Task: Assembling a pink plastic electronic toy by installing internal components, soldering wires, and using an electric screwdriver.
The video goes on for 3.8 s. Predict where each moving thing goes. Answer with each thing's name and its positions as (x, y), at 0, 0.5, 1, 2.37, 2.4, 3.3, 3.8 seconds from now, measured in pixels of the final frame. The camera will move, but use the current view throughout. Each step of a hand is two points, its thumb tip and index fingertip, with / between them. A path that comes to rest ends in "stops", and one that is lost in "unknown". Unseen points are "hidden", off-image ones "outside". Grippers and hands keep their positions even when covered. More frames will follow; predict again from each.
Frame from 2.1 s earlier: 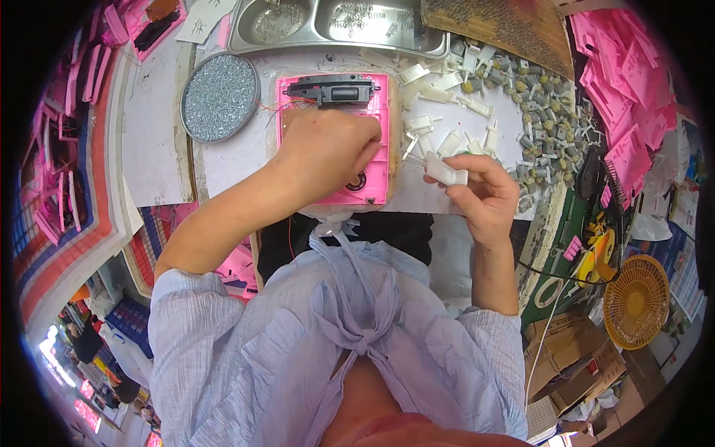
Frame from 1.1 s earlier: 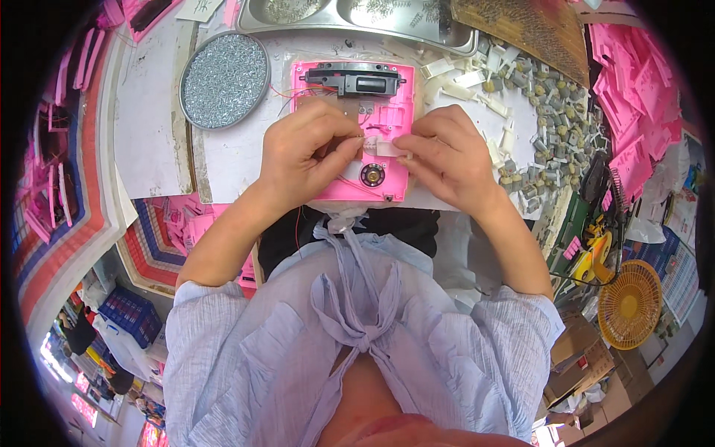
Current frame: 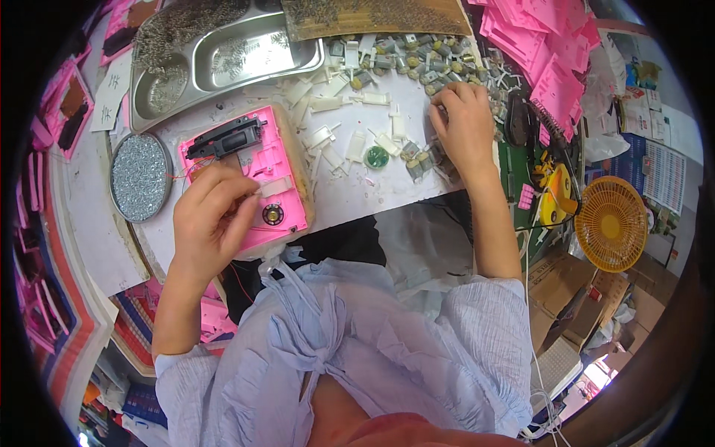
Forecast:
small grey motor: hidden hidden hidden (384, 126) (384, 126) (388, 128) (404, 151)
left hand: (255, 200)/(252, 188) (289, 209)/(290, 195) (315, 152)/(315, 144) (329, 18)/(328, 18) (326, 19)/(324, 19) (328, 18)/(317, 17) outside
right hand: (434, 111)/(437, 98) (407, 163)/(413, 133) (386, 118)/(391, 107) (390, 140)/(386, 113) (391, 140)/(386, 113) (394, 137)/(390, 117) (404, 166)/(402, 144)

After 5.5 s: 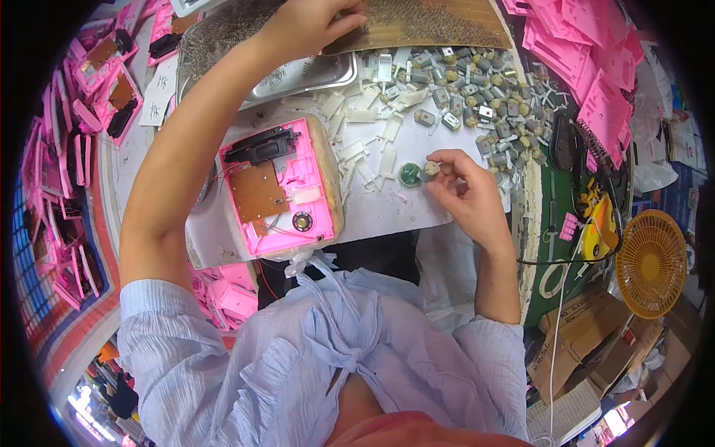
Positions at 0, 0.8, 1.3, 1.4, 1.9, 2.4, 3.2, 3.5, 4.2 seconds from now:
small grey motor: (430, 171) (427, 171) (433, 175) (435, 175) (434, 174) (431, 173) (435, 171) (425, 170) (338, 214)
left hand: (358, 21)/(350, 14) (407, 38)/(393, 30) (398, 31)/(391, 29) (400, 27)/(396, 25) (367, 68)/(373, 60) (405, 45)/(390, 42) (397, 35)/(389, 33) (403, 38)/(395, 33) (324, 237)/(317, 215)
right hand: (432, 188)/(430, 160) (430, 187)/(429, 161) (436, 192)/(434, 165) (437, 192)/(434, 164) (436, 191)/(434, 164) (434, 188)/(434, 161) (439, 186)/(437, 161) (431, 185)/(424, 159) (340, 237)/(325, 197)

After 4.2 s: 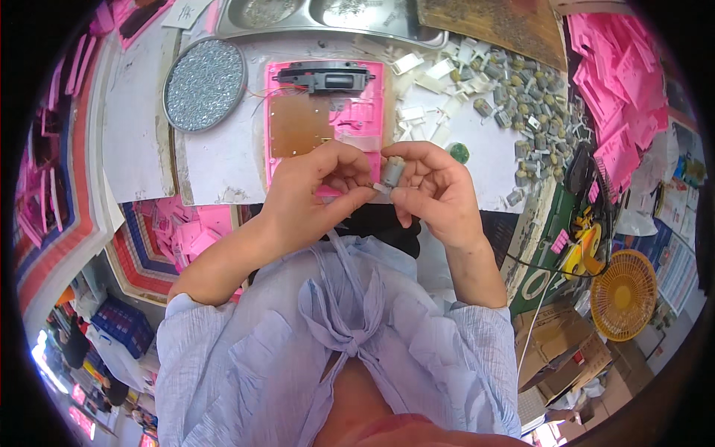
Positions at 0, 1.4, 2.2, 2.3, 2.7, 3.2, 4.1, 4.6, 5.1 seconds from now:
small grey motor: (392, 172) (357, 182) (368, 112) (366, 109) (361, 110) hidden hidden hidden (365, 111)
thin black wire: hidden hidden hidden hidden hidden (295, 112) (274, 99) (309, 94) (345, 91)
left hand: (367, 193)/(366, 168) (337, 184)/(335, 178) (345, 165)/(354, 151) (339, 169)/(347, 156) (285, 118)/(275, 89) (290, 127)/(283, 122) (259, 122)/(263, 93) (255, 123)/(264, 98) (335, 97)/(342, 80)
right hand: (391, 197)/(381, 151) (366, 196)/(361, 178) (373, 126)/(378, 100) (370, 124)/(374, 98) (371, 121)/(373, 99) (323, 108)/(317, 96) (320, 112)/(324, 103) (341, 95)/(347, 87) (356, 91)/(359, 81)

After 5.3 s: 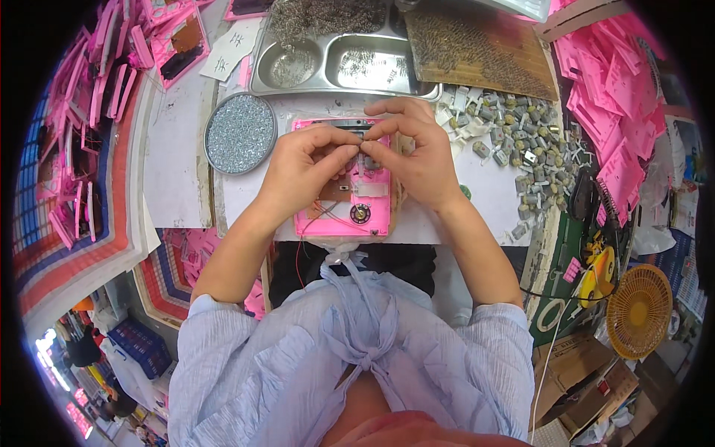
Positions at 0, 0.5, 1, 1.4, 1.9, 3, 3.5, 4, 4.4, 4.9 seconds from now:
black soldering iron: (612, 221) (612, 221) (612, 254) (623, 288) (448, 196) (440, 193) (445, 192) (445, 197) (441, 173) (410, 146)
thin black wire: (360, 146) (357, 146) (373, 158) (373, 157) (373, 157) (373, 158) (374, 159) (375, 164) (363, 156) (366, 165)
left hand: (351, 151)/(356, 144) (350, 148)/(350, 147) (368, 161)/(366, 154) (365, 163)/(362, 157) (364, 164)/(364, 155) (364, 165)/(366, 154) (362, 166)/(366, 154) (360, 171)/(370, 159) (352, 159)/(359, 151) (359, 165)/(356, 162)
right hand: (369, 148)/(371, 139) (387, 158)/(390, 147) (614, 274)/(611, 263) (624, 314)/(625, 298) (445, 223)/(457, 199) (438, 219)/(447, 197) (440, 221)/(451, 198) (438, 226)/(449, 203) (428, 207)/(433, 180) (377, 175)/(394, 127)

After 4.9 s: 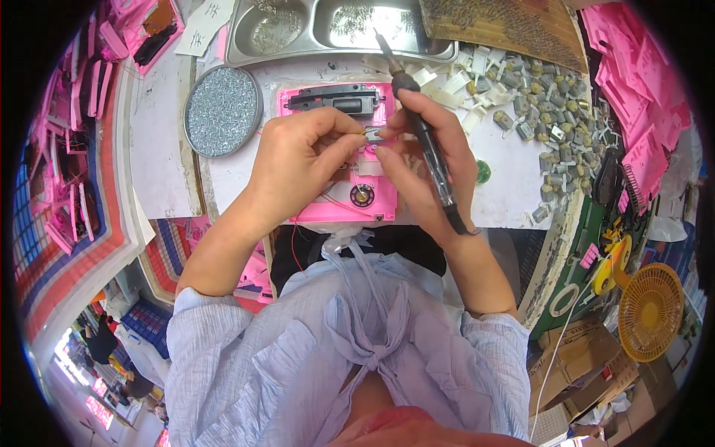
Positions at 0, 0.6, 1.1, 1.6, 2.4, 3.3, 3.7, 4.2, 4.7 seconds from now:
black soldering iron: (423, 131) (455, 154) (457, 212) (453, 211) (449, 212) (461, 212) (459, 209) (454, 205) (448, 204)
right hand: (381, 150)/(400, 93) (422, 165)/(437, 130) (444, 218)/(449, 196) (438, 213)/(444, 192) (437, 213)/(438, 193) (448, 212)/(453, 193) (447, 210)/(450, 188) (442, 205)/(442, 187) (436, 203)/(433, 185)

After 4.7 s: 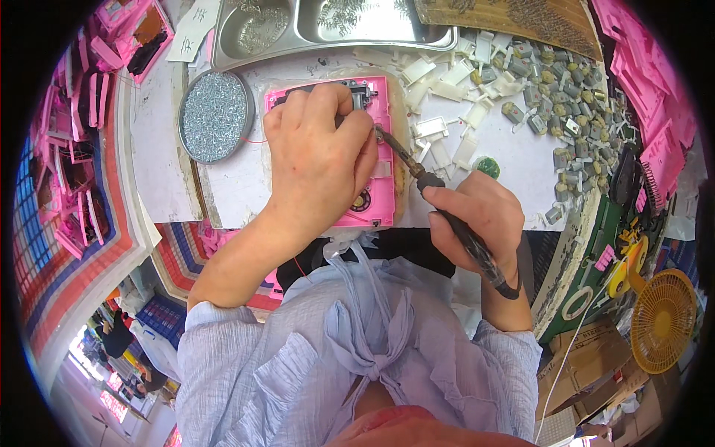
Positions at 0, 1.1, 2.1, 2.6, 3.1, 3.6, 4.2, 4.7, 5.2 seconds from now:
black soldering iron: (449, 209) (463, 211) (457, 197) (452, 182) (383, 119) (372, 115) (374, 108) (421, 127) (423, 196)
thin red wire: (256, 142) hidden (296, 120) (269, 132) (315, 137) (310, 138) (318, 131) (325, 131) (327, 124)
left hand: (365, 138)/(362, 129) (365, 136)/(358, 134) (293, 129)/(285, 122) (264, 136)/(262, 129) (313, 124)/(321, 113) (325, 138)/(320, 129) (327, 134)/(324, 129) (326, 131)/(316, 127) (326, 128)/(314, 124)
right hand: (437, 206)/(431, 189) (450, 210)/(446, 191) (443, 200)/(445, 171) (431, 186)/(436, 150) (350, 148)/(346, 87) (338, 137)/(333, 75) (344, 122)/(332, 69) (387, 140)/(379, 92) (405, 193)/(395, 178)

